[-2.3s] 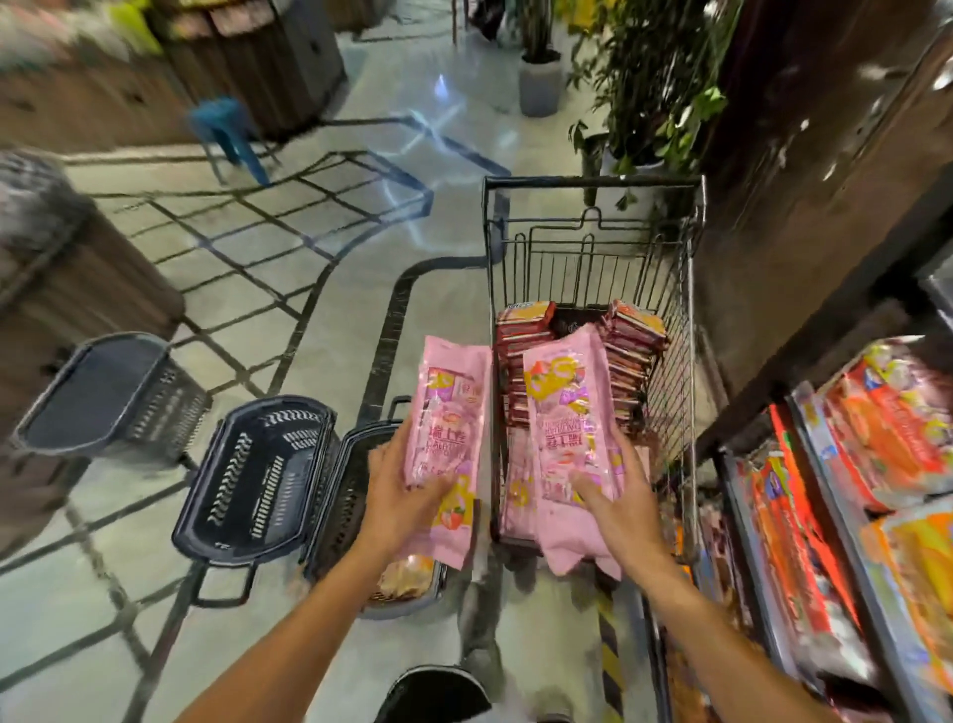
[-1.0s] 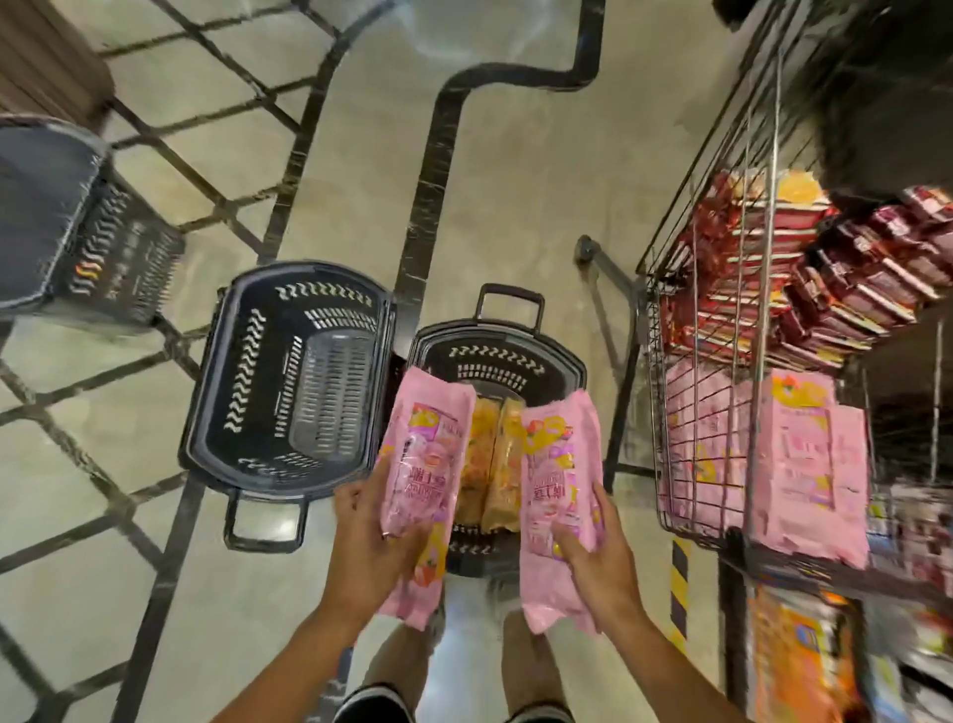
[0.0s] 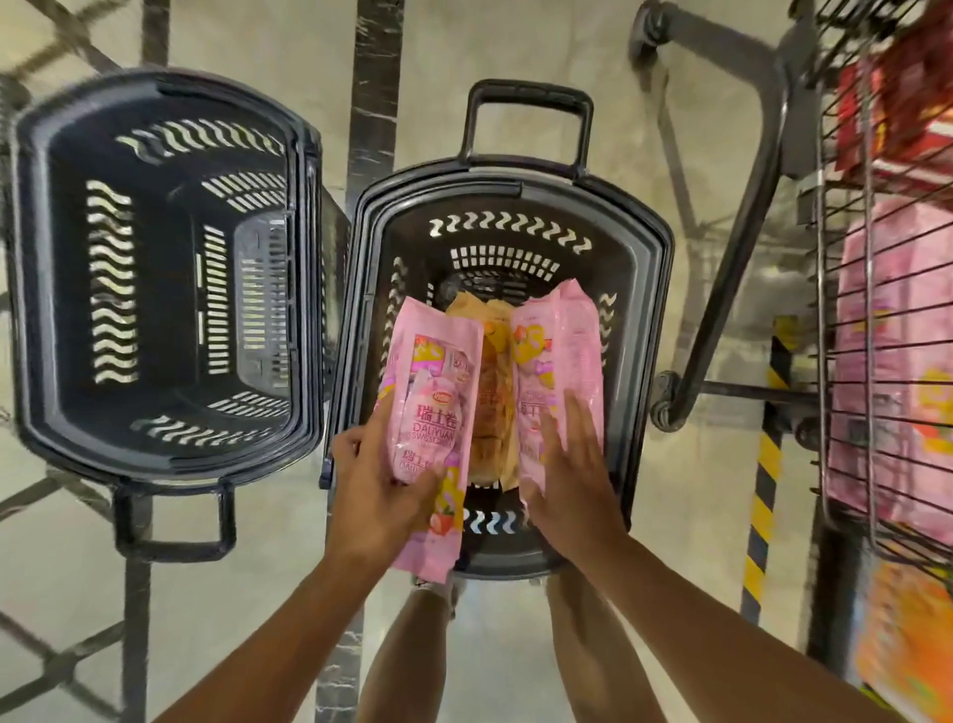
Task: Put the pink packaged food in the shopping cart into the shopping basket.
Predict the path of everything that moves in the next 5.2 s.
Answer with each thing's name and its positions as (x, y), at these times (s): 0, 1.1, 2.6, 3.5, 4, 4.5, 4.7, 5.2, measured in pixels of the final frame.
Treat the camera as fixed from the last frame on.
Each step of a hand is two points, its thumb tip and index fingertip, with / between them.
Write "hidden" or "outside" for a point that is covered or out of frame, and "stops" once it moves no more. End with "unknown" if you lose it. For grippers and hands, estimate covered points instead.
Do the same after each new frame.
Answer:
pink Swiss roll pack: (430, 429) (491, 390) stops
left hand: (443, 470)/(393, 388) (482, 444)/(461, 369) unknown

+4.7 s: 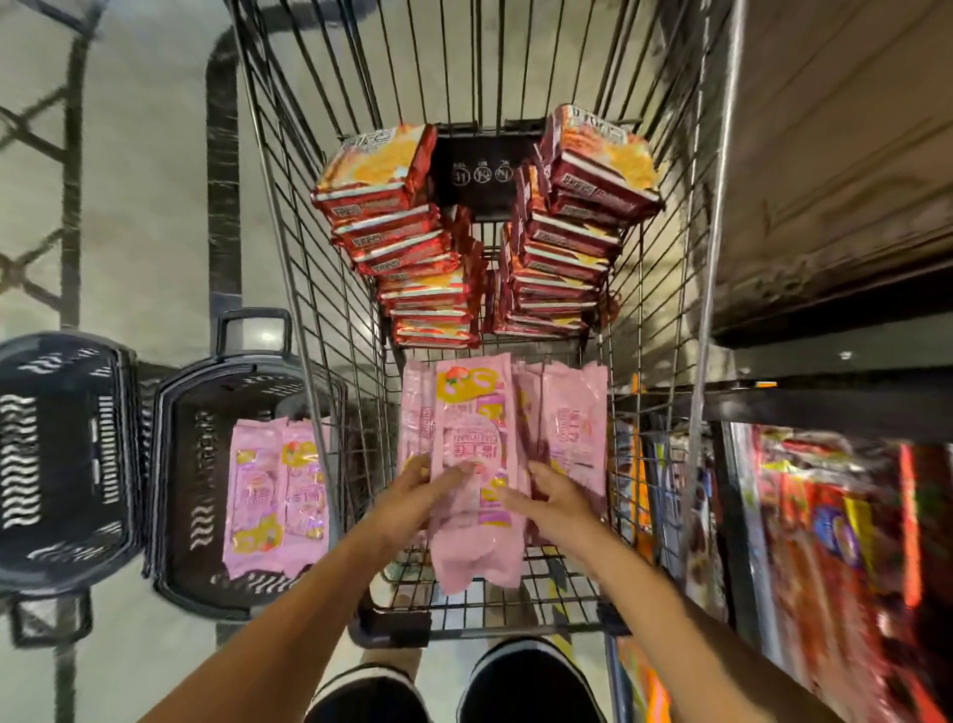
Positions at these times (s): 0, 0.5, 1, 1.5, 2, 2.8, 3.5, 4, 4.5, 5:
pink Swiss roll pack: (476, 467) (466, 461) (458, 466) (451, 460) (320, 499) outside outside (54, 582) (183, 531) (216, 503)
pink Swiss roll pack: (575, 440) (569, 453) (570, 452) (565, 445) (550, 487) outside outside (243, 546) (288, 503) (296, 494)
left hand: (472, 465)/(446, 455) (471, 467)/(451, 441) (460, 474)/(446, 450) (453, 468)/(429, 433) (303, 546)/(276, 434) outside outside (53, 600)/(38, 559) (180, 542)/(167, 509) (215, 514)/(202, 482)
right hand: (500, 502)/(514, 476) (559, 487)/(597, 461) (538, 478)/(598, 472) (541, 465)/(597, 460) (497, 592)/(585, 529) outside outside (190, 570)/(244, 546) (300, 546)/(309, 506) (300, 564)/(282, 520)

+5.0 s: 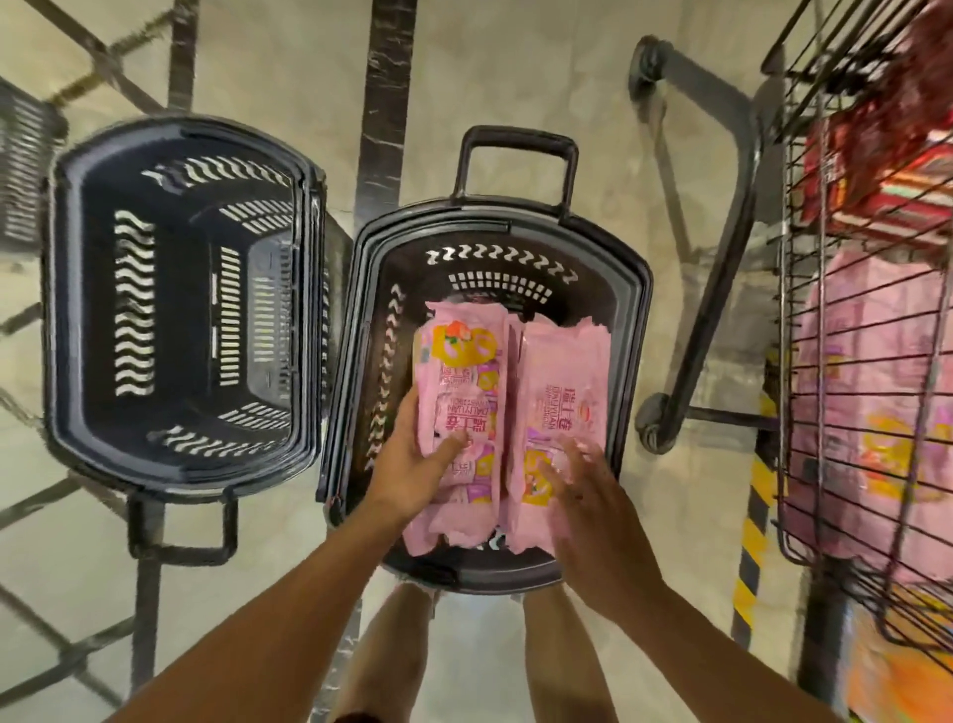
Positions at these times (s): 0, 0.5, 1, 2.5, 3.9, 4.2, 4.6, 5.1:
pink Swiss roll pack: (460, 420) (481, 423) (480, 433) stops
pink Swiss roll pack: (861, 405) (861, 405) (861, 405) (861, 405) (861, 405) (888, 401) (834, 403) (811, 405)
pink Swiss roll pack: (931, 417) (931, 417) (931, 417) (931, 417) (931, 417) (948, 426) outside outside
left hand: (463, 437)/(435, 385) (475, 494)/(485, 407) (421, 573)/(438, 447) unknown
right hand: (568, 533)/(546, 464) (557, 542)/(542, 463) (562, 582)/(567, 499) unknown

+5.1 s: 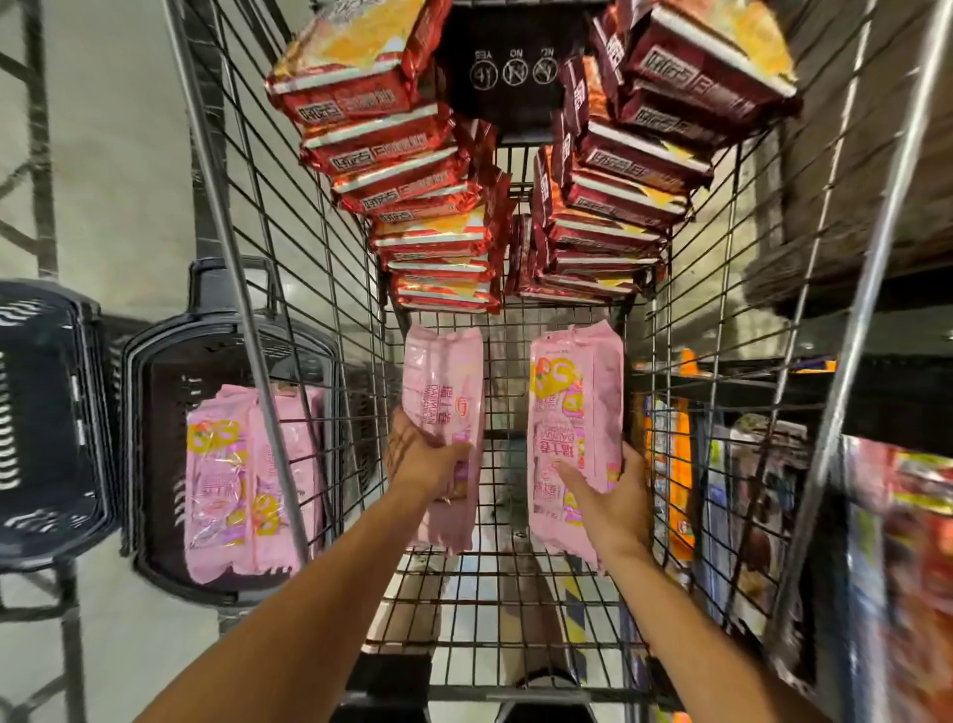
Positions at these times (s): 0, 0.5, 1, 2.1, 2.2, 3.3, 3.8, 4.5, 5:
pink Swiss roll pack: (442, 432) (486, 433) (447, 441) outside outside (22, 569) (152, 511) (234, 474) (230, 473)
pink Swiss roll pack: (575, 437) (579, 438) (694, 590) hidden hidden (201, 519) (276, 479) (309, 474) (300, 470)
left hand: (470, 452)/(445, 429) (497, 461)/(465, 403) (385, 554)/(346, 410) unknown
right hand: (560, 467)/(606, 447) (572, 459)/(609, 438) outside/(778, 571) unknown

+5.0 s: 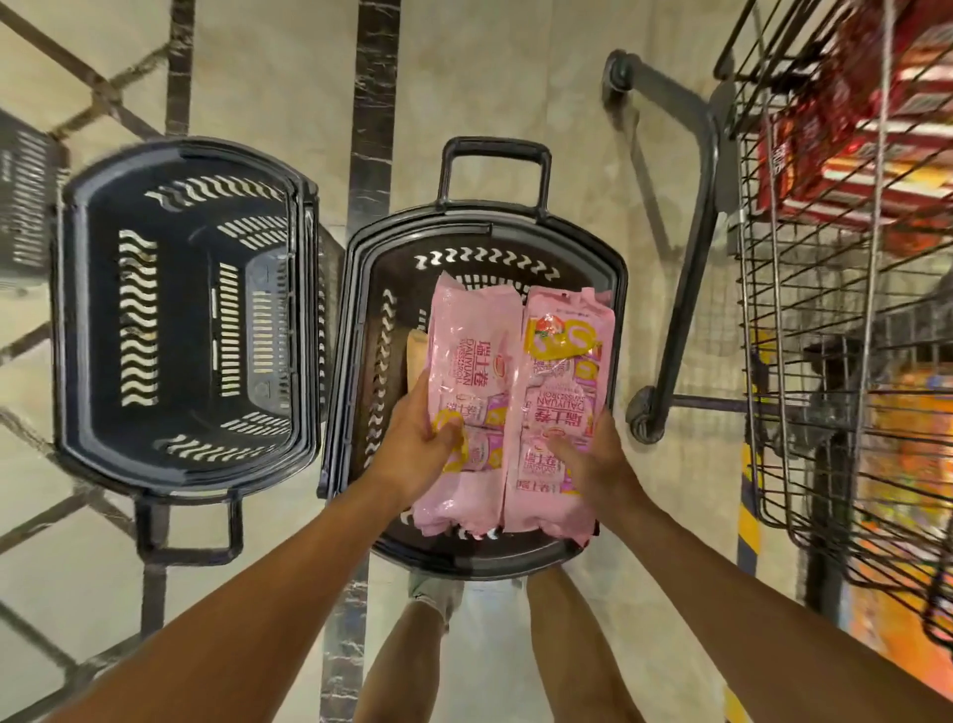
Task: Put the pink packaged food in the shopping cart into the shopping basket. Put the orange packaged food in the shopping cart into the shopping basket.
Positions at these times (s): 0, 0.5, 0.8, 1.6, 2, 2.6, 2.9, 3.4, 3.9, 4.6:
pink Swiss roll pack: (560, 411) (539, 422) stops
left hand: (453, 423)/(453, 366) (433, 491)/(415, 413) (227, 702)/(248, 519) unknown
right hand: (540, 435)/(565, 397) (585, 476)/(625, 416) (647, 683)/(664, 562) unknown

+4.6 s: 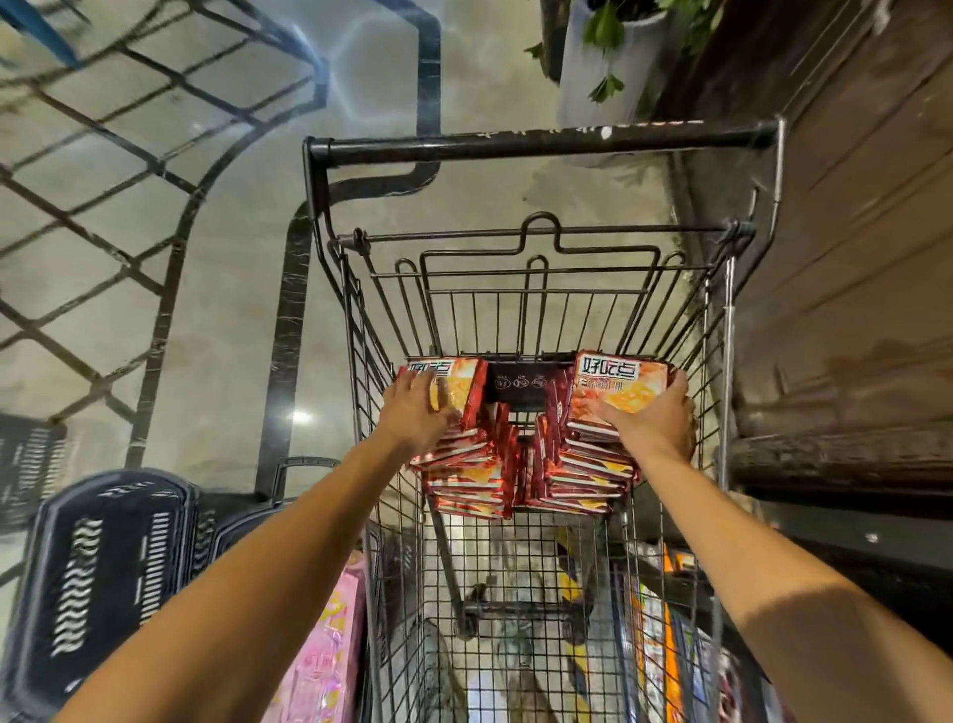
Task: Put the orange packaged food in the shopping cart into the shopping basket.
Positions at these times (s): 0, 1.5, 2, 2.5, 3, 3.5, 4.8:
orange biscuit pack with bright red edges: (442, 391) (468, 420) (291, 677) outside outside outside outside
orange biscuit pack with dark red edges: (618, 392) (608, 433) outside outside outside outside outside
left hand: (457, 405)/(429, 362) (447, 433)/(417, 369) outside/(189, 612) outside unknown
right hand: (592, 403)/(682, 373) (609, 453)/(674, 386) outside/(678, 711) outside outside outside outside/(17, 634)

